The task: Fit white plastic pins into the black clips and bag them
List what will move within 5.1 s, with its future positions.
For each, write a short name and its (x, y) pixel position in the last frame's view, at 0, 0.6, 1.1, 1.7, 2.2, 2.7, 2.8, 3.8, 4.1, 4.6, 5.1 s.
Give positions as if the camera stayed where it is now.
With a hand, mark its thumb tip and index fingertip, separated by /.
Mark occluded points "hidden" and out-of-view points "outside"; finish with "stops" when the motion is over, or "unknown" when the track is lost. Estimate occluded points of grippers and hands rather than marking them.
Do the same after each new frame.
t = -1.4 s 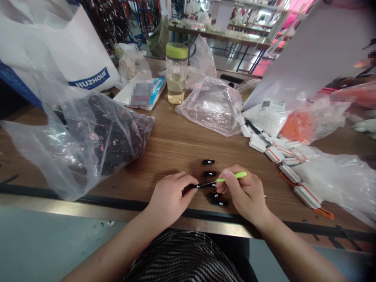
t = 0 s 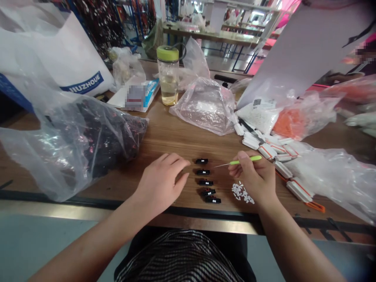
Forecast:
green-handled pick tool: (242, 161) (233, 164) (231, 165) (231, 166) (234, 166) (228, 172) (228, 171) (229, 167) (226, 167) (237, 157) (232, 158)
black clip with red mark: (182, 172) (173, 164) stops
left hand: (185, 172)/(189, 167) (201, 176)/(204, 174) (200, 177)/(204, 174) (201, 176)/(204, 174) (201, 176)/(204, 174) (200, 176)/(204, 174) (200, 177)/(204, 174) (201, 176)/(205, 174) (201, 177)/(205, 174) (200, 162)/(203, 159) (201, 165)/(203, 162)
right hand: (240, 152)/(235, 161) (230, 157)/(225, 167) (228, 158)/(224, 169) (228, 159)/(223, 170) (230, 159)/(225, 171) (222, 167)/(220, 175) (223, 167)/(220, 175) (224, 161)/(221, 171) (221, 163)/(219, 172) (234, 150)/(228, 157) (230, 151)/(223, 159)

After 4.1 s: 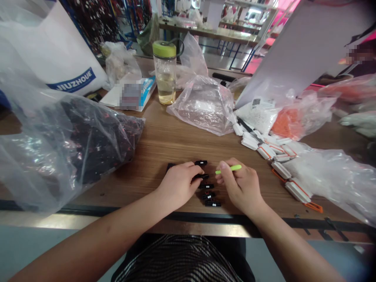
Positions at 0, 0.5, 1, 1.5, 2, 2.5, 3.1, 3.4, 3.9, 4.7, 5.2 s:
green-handled pick tool: (226, 170) (237, 159) (232, 160) (231, 161) (228, 163) (229, 162) (243, 164) (249, 178) (251, 181) (243, 181) (241, 178)
left hand: (200, 179)/(204, 176) (200, 164)/(202, 161) (200, 167)/(202, 164) (199, 167)/(202, 164) (200, 167)/(202, 164) (199, 167)/(202, 164) (199, 167)/(202, 162) (206, 186)/(207, 183) (208, 188)/(212, 183) (205, 184)/(210, 181) (205, 184)/(210, 181)
right hand: (221, 165)/(219, 175) (235, 152)/(228, 159) (230, 153)/(223, 161) (229, 153)/(222, 162) (223, 158)/(219, 165) (226, 155)/(219, 164) (240, 157)/(231, 164) (247, 171)/(237, 180) (249, 173)/(239, 181) (240, 174)/(232, 183) (238, 170)/(231, 181)

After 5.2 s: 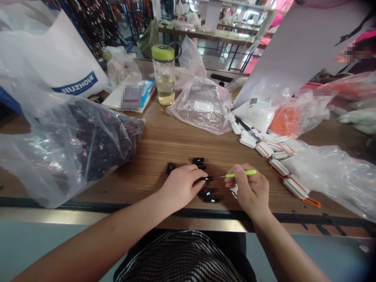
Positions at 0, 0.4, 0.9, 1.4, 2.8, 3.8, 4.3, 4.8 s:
green-handled pick tool: (238, 174) (237, 176) (241, 176) (238, 177) (251, 180) (242, 185) stops
black clip: (207, 179) (207, 179) (207, 179) (206, 178) (198, 166) stops
black clip: (208, 193) (208, 193) (208, 193) (208, 193) (209, 189) (208, 184) stops
left hand: (203, 181)/(208, 178) (203, 181)/(208, 179) (203, 181)/(208, 178) (203, 181)/(208, 178) (205, 187)/(211, 185) stops
right hand: (235, 166)/(228, 177) (234, 169)/(226, 177) (237, 169)/(228, 178) (235, 170)/(227, 179) (250, 172)/(239, 182) (239, 179)/(230, 186) (240, 180)/(231, 187) (236, 181)/(230, 189)

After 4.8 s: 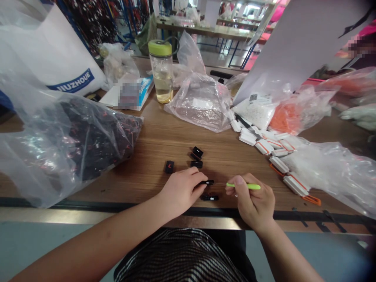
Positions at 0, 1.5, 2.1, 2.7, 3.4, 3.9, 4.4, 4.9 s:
green-handled pick tool: (240, 186) (258, 189) (250, 197) (248, 199) (247, 198) (247, 200) (251, 191) (275, 167)
black clip: (207, 183) (202, 174) stops
black clip: (211, 197) (211, 197) (211, 195) (211, 195) (211, 195) (211, 195) (210, 196) (199, 151)
left hand: (205, 185)/(208, 183) (201, 184)/(204, 175) (207, 198)/(212, 194) (207, 198)/(212, 194) (207, 198)/(213, 194) (207, 199)/(212, 195) (206, 199)/(210, 196) (204, 154)/(204, 150)
right hand: (235, 179)/(229, 187) (258, 180)/(242, 188) (248, 190)/(237, 198) (245, 191)/(235, 200) (244, 191)/(234, 200) (243, 193)/(233, 202) (247, 182)/(242, 199) (264, 161)/(259, 164)

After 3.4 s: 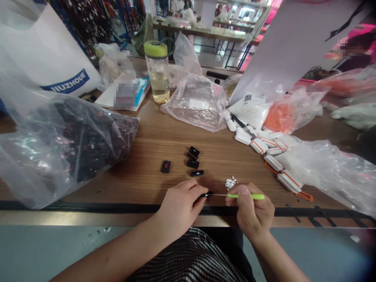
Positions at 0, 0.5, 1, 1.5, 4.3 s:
green-handled pick tool: (242, 196) (242, 198) (246, 189) (270, 166) (236, 168)
black clip: (208, 193) (208, 193) (207, 195) (196, 151) hidden
clear bag of black-and-red clips: (77, 141) (77, 141) (77, 141) (77, 141) (68, 141)
left hand: (204, 197)/(209, 193) (203, 197)/(209, 193) (203, 198)/(207, 194) (201, 153)/(201, 150) (1, 106)/(5, 73)
right hand: (239, 189)/(230, 198) (238, 191)/(229, 200) (241, 180)/(237, 196) (259, 160)/(254, 162) (245, 168)/(246, 167)

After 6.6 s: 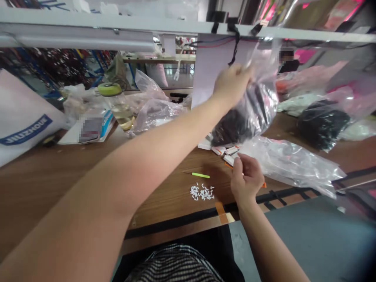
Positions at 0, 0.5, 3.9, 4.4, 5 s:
clear bag of black-and-red clips: (247, 110) (247, 124) stops
labelled clear bag of black parts: (323, 123) (323, 123) hidden hidden (154, 128)
left hand: (246, 65)/(246, 91) (183, 113)/(184, 110) unknown
right hand: (233, 160)/(233, 157) (237, 157)/(242, 148) unknown

